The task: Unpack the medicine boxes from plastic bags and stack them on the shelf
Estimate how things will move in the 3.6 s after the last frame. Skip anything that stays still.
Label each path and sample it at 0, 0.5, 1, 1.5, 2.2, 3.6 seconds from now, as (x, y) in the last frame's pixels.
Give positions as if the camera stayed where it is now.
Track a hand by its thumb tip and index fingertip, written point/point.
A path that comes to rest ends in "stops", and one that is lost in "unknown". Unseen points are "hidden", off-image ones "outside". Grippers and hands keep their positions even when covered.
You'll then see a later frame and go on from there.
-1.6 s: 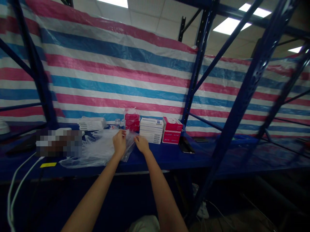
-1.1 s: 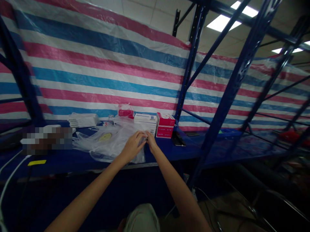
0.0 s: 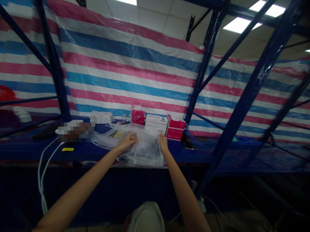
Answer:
clear plastic bag: (147, 150) (146, 149) (154, 150) (159, 152) (157, 141) (160, 149)
clear plastic bag: (138, 144) (132, 144) (118, 138) (118, 136) (112, 137) (112, 137)
left hand: (139, 140)/(138, 136) (133, 135)/(131, 136) (113, 122)/(114, 124) (109, 127)/(106, 122) (144, 133)/(145, 133) (159, 150)/(161, 147)
right hand: (161, 134)/(158, 135) (162, 136)/(159, 137) (170, 136)/(168, 137) (167, 135)/(168, 133) (156, 126)/(160, 118) (168, 136)/(162, 135)

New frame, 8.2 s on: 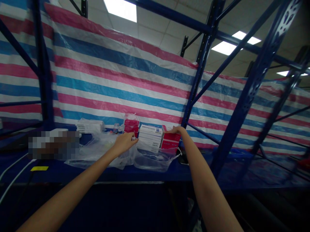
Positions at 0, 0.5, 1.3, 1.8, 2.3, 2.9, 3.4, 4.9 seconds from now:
clear plastic bag: (152, 159) (152, 157) (151, 163) (148, 163) (142, 161) (150, 152) (148, 156) (149, 155)
red and white medicine box: hidden (173, 134) (173, 139) (148, 151) (149, 158) stops
left hand: (138, 138)/(134, 139) (136, 138)/(132, 142) (140, 139)/(139, 145) (135, 141)/(132, 147) (136, 138)/(134, 143) (134, 132)/(134, 136) (159, 139)/(157, 140) (144, 143)/(145, 144)

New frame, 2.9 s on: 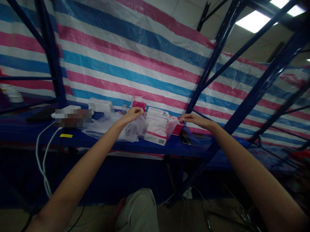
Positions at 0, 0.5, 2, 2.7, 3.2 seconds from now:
clear plastic bag: (158, 131) (156, 134) (156, 134) (154, 135) (153, 138)
red and white medicine box: (156, 133) (156, 136) (156, 135) (155, 135) (154, 139)
left hand: (144, 113)/(144, 116) (167, 120)/(165, 122) (152, 123)/(153, 125) (142, 129)/(144, 130) (141, 130)/(143, 133)
right hand: (181, 121)/(179, 122) (158, 122)/(155, 118) (163, 127)/(160, 126) (155, 142)/(154, 125) (156, 145)/(153, 129)

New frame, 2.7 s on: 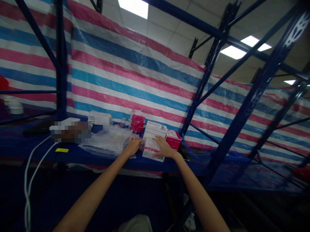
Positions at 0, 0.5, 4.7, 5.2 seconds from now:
clear plastic bag: (152, 150) (151, 153) (140, 113) (140, 113)
clear plastic bag: (108, 141) (108, 141) (122, 141) (156, 144)
red and white medicine box: (154, 150) (153, 154) (141, 114) (141, 114)
left hand: (141, 143)/(142, 144) (139, 144)/(142, 147) (126, 125)/(124, 128) (166, 147)/(166, 147)

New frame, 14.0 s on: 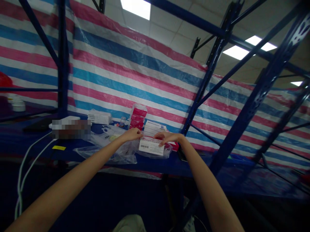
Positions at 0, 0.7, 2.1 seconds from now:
left hand: (144, 135)/(139, 140) (149, 152)/(153, 148) (142, 147)/(145, 137)
right hand: (161, 147)/(153, 140) (153, 149)/(147, 139) (162, 160)/(159, 148)

